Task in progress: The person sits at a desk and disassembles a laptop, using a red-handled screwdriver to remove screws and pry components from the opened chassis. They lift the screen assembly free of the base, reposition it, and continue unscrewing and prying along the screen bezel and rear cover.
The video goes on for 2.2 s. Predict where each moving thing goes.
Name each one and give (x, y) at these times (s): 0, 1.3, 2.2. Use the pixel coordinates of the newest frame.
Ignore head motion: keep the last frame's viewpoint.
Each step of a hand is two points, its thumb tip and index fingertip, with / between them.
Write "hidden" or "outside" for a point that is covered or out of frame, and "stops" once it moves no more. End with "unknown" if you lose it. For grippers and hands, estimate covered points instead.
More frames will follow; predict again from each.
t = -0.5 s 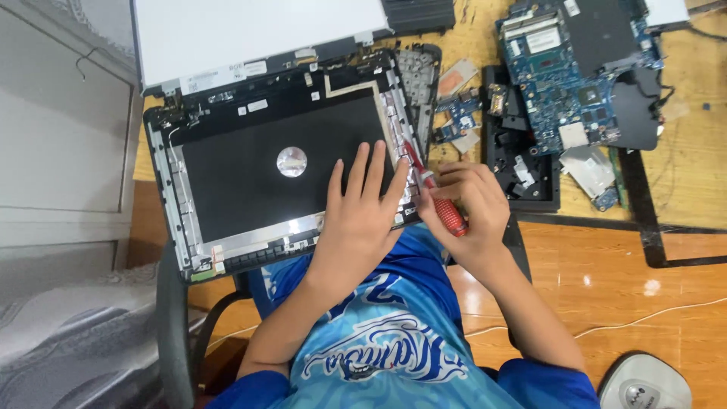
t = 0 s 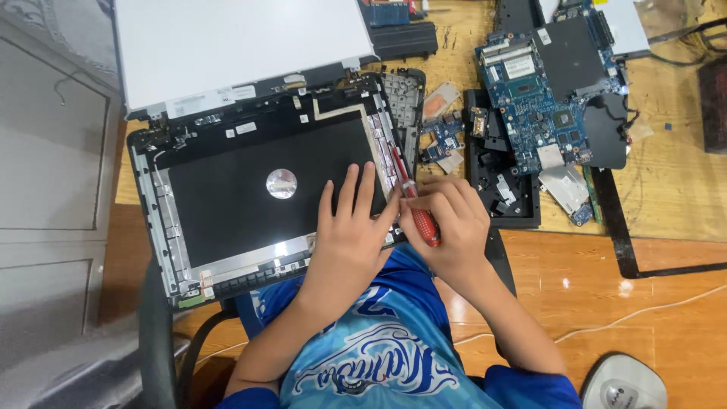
left hand: (391, 248)/(397, 187) (388, 209)/(387, 138) (389, 205)/(389, 136)
right hand: (403, 205)/(413, 199) (397, 188)/(396, 179) (394, 182)/(396, 174)

